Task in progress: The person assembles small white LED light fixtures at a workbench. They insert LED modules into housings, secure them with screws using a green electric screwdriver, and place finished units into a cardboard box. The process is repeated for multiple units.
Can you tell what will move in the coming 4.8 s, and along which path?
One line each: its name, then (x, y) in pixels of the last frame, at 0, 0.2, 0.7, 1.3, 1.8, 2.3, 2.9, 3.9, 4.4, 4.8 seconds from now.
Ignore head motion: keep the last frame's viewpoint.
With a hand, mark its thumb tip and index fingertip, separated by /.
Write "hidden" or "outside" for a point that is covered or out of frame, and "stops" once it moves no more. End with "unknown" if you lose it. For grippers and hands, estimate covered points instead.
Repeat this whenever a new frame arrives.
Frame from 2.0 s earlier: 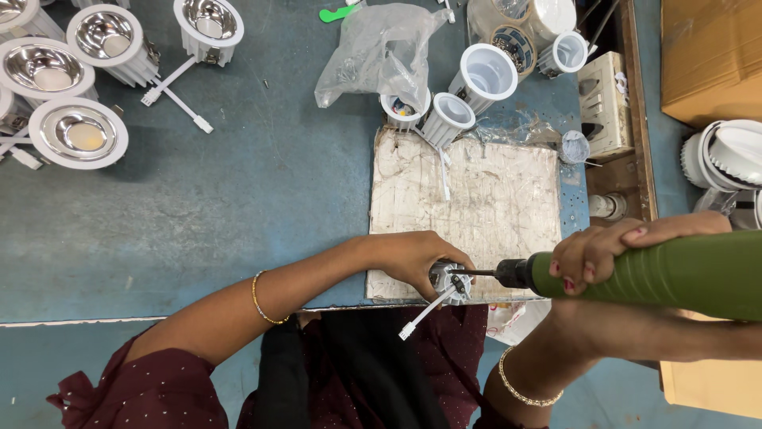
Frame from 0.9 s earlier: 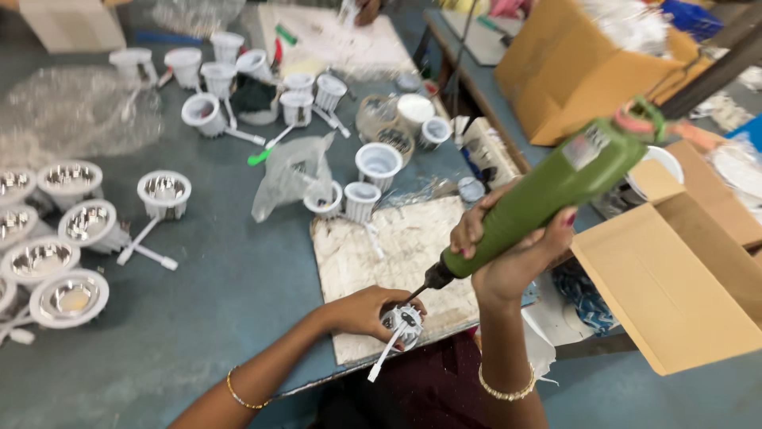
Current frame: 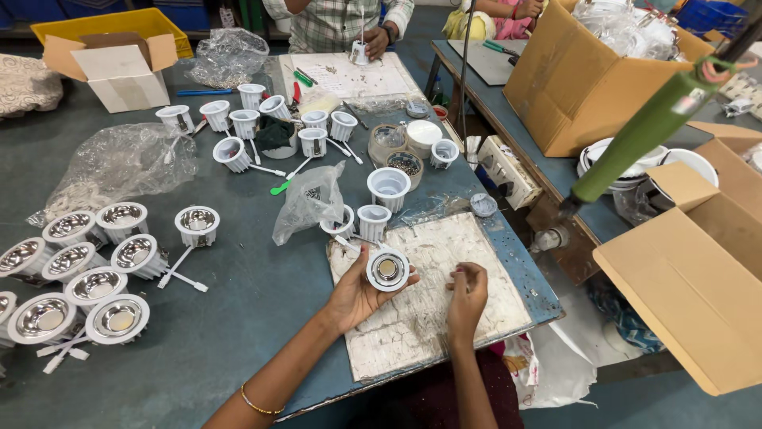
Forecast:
small white LED light fixture with cable: (387, 269) (379, 270) (342, 266) (236, 295) (211, 268) (199, 269) stops
small white light housing with cable: (338, 222) (338, 222) (338, 222) (338, 222) (338, 222) (338, 222) (341, 229) (419, 323) (414, 314) (402, 312)
left hand: (362, 247)/(399, 257) (361, 249)/(392, 257) (328, 237)/(361, 252) (247, 277)/(241, 288) (218, 249)/(195, 256) (348, 239)/(327, 227) (354, 232)/(322, 217) (414, 361)/(419, 310) (400, 348)/(397, 325) (389, 330)/(391, 327)
right hand: (464, 268)/(463, 262) (455, 270)/(453, 266) (456, 268)/(455, 264) (456, 265)/(454, 263) (449, 270)/(448, 267) (446, 269)/(444, 267) (443, 270)/(440, 268) unknown

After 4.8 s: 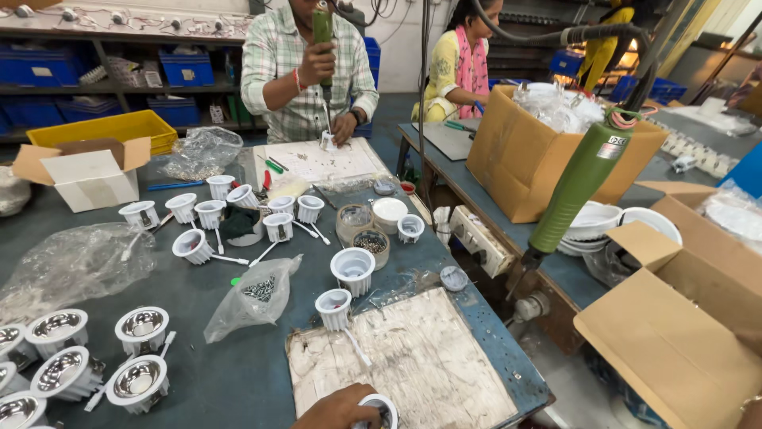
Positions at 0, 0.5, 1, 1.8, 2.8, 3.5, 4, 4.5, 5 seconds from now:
small white light housing with cable: (376, 414) (355, 423) (355, 425) (384, 427) outside outside (417, 419) stops
shiny silver reflector cup: hidden hidden hidden (478, 413) outside hidden hidden hidden hidden
left hand: outside/(371, 428) outside/(357, 404) outside/(363, 382) outside/(392, 404) outside/(418, 421) outside/(418, 406) outside/(415, 389) outside/(412, 402) (411, 425)/(412, 416)
right hand: (711, 332)/(738, 349) (717, 345)/(739, 357) (735, 324)/(749, 330) (509, 424)/(516, 393) outside outside/(421, 420) outside/(444, 407) outside/(437, 421) (447, 428)/(438, 414)

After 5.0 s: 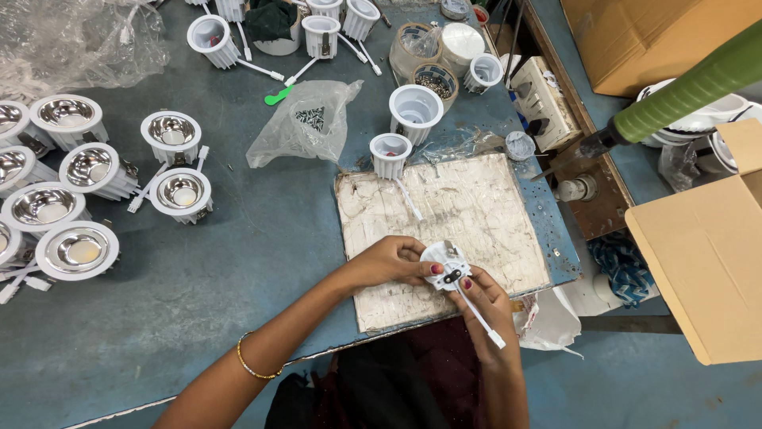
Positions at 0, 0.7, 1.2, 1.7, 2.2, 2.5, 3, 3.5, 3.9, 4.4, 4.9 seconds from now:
small white light housing with cable: (444, 265) (447, 258) (444, 262) (442, 264) (439, 264) (437, 265) (435, 267) (437, 274) stops
left hand: (435, 271)/(432, 264) (434, 261)/(435, 253) (436, 264)/(436, 251) (434, 261)/(437, 250) (426, 242)/(439, 249) (433, 254)/(440, 254) (435, 277)/(441, 255) (439, 275)/(444, 263) (439, 280)/(439, 267) stops
right hand: (466, 279)/(456, 266) (461, 275)/(459, 265) (467, 277)/(459, 258) (465, 278)/(458, 259) (463, 280)/(457, 262) (459, 281)/(453, 264) (454, 287)/(451, 267) (436, 304)/(452, 255) (469, 272)/(454, 253) (437, 170)/(444, 167) (477, 280)/(478, 267)

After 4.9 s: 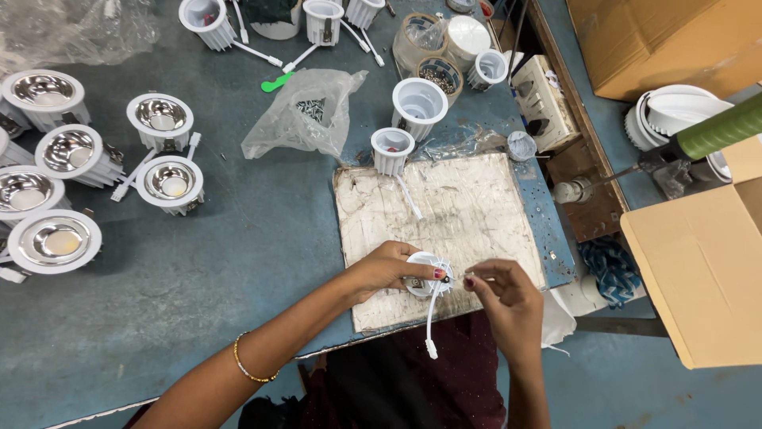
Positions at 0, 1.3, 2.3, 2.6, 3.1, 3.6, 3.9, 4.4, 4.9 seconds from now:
left hand: (437, 275)/(435, 268) (440, 273)/(438, 271) (433, 283)/(439, 267) (428, 293)/(437, 265) (431, 295)/(435, 269) (432, 293)/(433, 266) (433, 293)/(435, 266) (434, 293)/(436, 267) (425, 283)/(441, 260)
right hand: (471, 280)/(473, 267) (458, 170)/(460, 158) (458, 281)/(454, 271) (452, 282)/(447, 273) (449, 286)/(446, 277) (454, 283)/(449, 276) (453, 283)/(448, 274) (449, 285)/(449, 274) (466, 293)/(455, 278)

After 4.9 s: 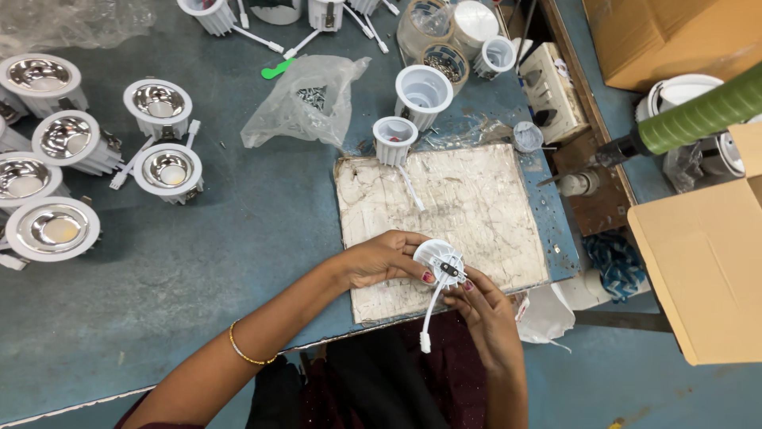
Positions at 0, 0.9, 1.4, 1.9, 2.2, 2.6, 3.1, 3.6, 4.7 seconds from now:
green electric screwdriver: (711, 112) (711, 112) (711, 112) (711, 112) (711, 112) (711, 112) (711, 112) (711, 112) outside
small white light housing with cable: (439, 263) (433, 294) (426, 295) (425, 299) (441, 292) (437, 297) (437, 302) (423, 296) (397, 278)
left hand: (426, 274)/(443, 252) (423, 268)/(425, 273) (422, 270)/(422, 279) (426, 272)/(428, 281) (414, 285)/(440, 250) (432, 316)/(456, 276) (425, 320)/(454, 283) (408, 314)/(440, 276) (384, 296)/(413, 261)
right hand: (467, 285)/(457, 270) (458, 308)/(450, 298) (452, 309)/(444, 300) (449, 314)/(443, 303) (457, 316)/(451, 306) (449, 324)/(442, 317) (447, 326)/(438, 323) (453, 312)/(442, 324) outside/(634, 158)

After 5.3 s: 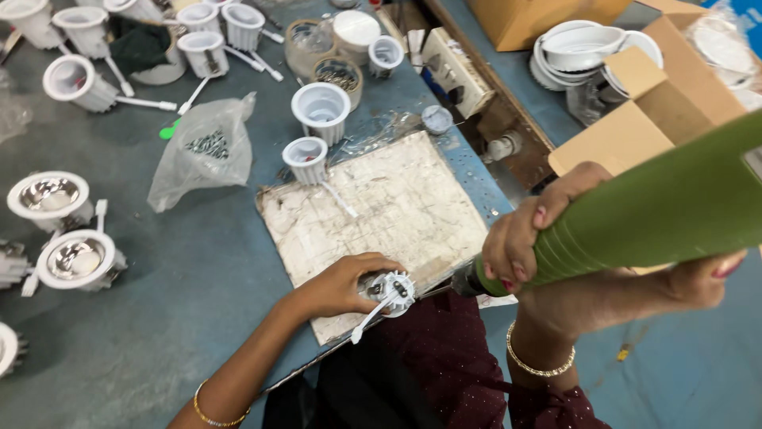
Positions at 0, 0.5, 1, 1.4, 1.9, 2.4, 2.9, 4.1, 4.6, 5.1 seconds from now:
green electric screwdriver: (649, 217) (612, 216) (606, 231) (613, 259) (592, 249) (571, 164) (559, 161) (527, 112) (590, 26) (580, 15)
small white light housing with cable: (391, 293) (398, 293) (400, 294) (402, 294) (398, 294) (397, 290) (400, 290) (397, 284) (352, 211) (322, 203)
shiny silver reflector cup: hidden hidden hidden hidden hidden hidden hidden hidden (354, 215) (322, 205)
left hand: (384, 314)/(404, 270) (394, 314)/(411, 272) (395, 316)/(414, 272) (392, 318)/(414, 273) (389, 317)/(412, 272) (394, 311)/(410, 264) (398, 313)/(412, 263) (393, 300)/(406, 257) (328, 201)/(351, 192) (288, 183)/(331, 184)
right hand: (731, 283)/(544, 224) (691, 275)/(523, 240) (681, 287)/(521, 253) (680, 337)/(527, 257) (641, 313)/(502, 258) (634, 218)/(496, 200) (615, 199)/(482, 198) (580, 153)/(463, 170) (674, 41)/(565, 52) (390, 202)/(389, 190)

